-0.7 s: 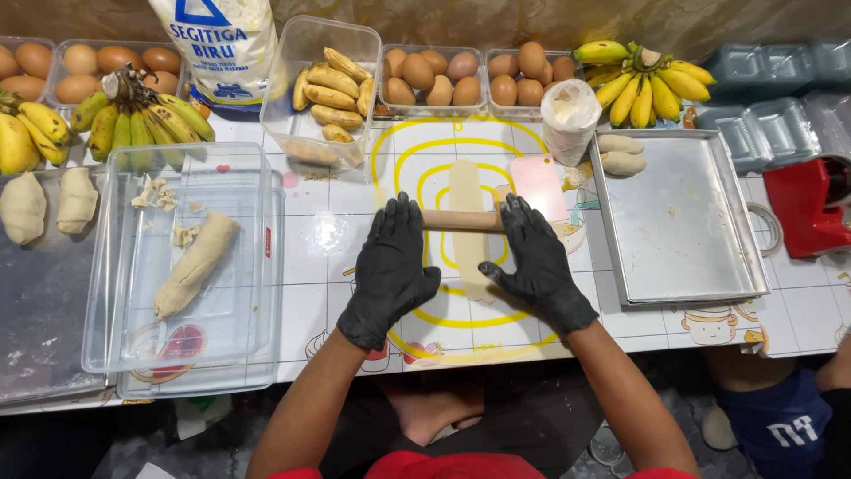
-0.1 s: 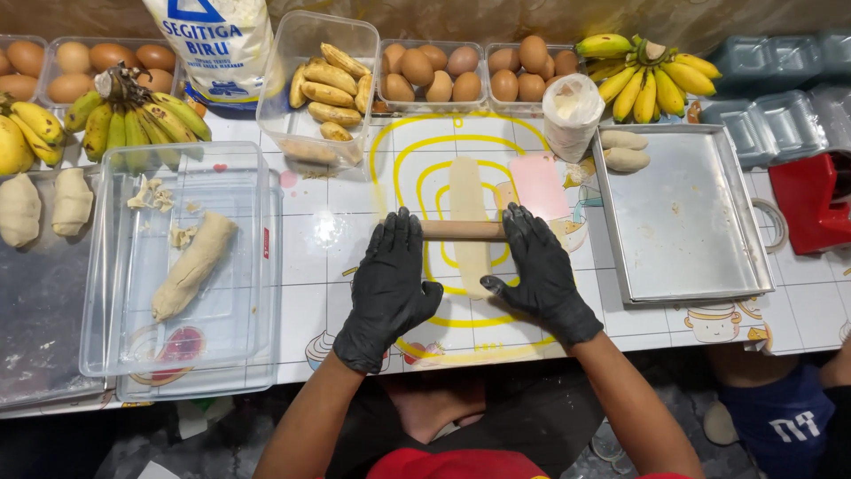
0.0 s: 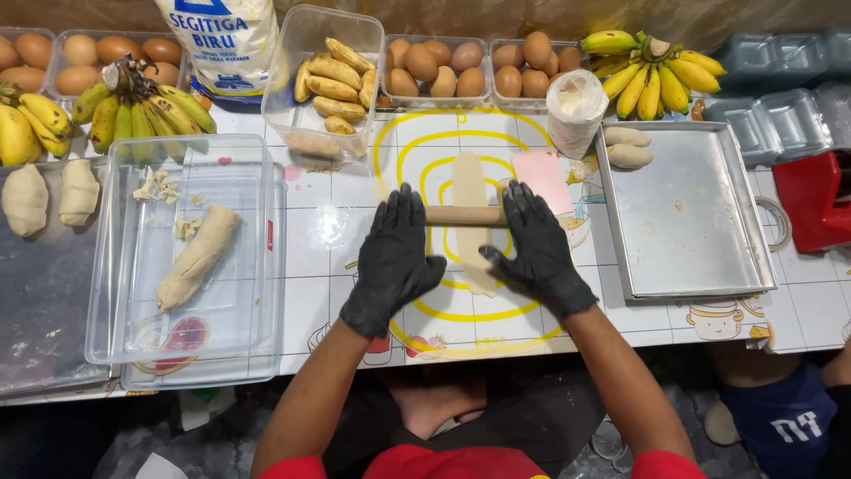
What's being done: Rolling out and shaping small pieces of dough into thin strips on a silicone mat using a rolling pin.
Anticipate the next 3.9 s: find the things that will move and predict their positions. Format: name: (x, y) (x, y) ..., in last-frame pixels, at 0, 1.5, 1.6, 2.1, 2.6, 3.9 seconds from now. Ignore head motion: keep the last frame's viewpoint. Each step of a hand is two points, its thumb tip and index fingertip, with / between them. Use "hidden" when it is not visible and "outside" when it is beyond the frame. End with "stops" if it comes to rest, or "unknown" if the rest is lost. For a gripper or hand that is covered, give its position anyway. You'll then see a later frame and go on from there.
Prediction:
wooden rolling pin: (464, 216) (451, 250) (450, 256) (460, 234) (459, 233) (448, 297)
left hand: (439, 259)/(418, 195) (428, 289)/(412, 234) (428, 293)/(411, 241) (434, 208)/(426, 164) (438, 203)/(420, 157) (426, 304)/(411, 256)
right hand: (479, 253)/(504, 189) (476, 310)/(499, 243) (480, 309)/(499, 247) (462, 243)/(492, 196) (464, 246)/(498, 193) (470, 329)/(486, 285)

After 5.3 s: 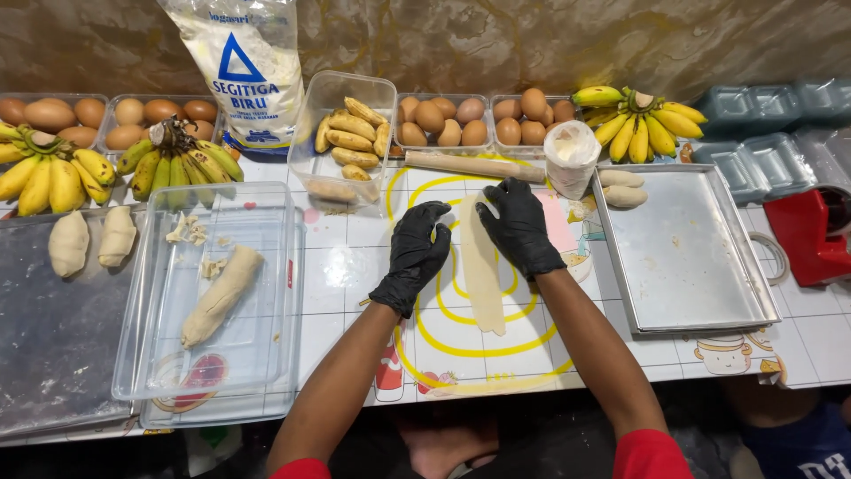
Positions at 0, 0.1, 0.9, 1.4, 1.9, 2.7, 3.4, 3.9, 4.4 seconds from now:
flat dough strip: (480, 263) (480, 263) (482, 263) (483, 265) (493, 290) (584, 285) (495, 254) (481, 258) (480, 269)
left hand: (447, 222)/(446, 201) (449, 219)/(442, 201) (452, 221)/(437, 201) (449, 220)/(445, 198) (494, 272)/(491, 231) (508, 312)/(517, 308) (475, 188)/(473, 182) (472, 197)/(481, 196) (488, 229)/(478, 191)
right hand: (481, 208)/(488, 196) (480, 208)/(488, 200) (474, 205)/(477, 196) (471, 210)/(473, 198) (493, 238)/(497, 229) (627, 170)/(634, 154) (508, 310)/(505, 290) (495, 336)/(482, 313) (523, 356)/(509, 335)

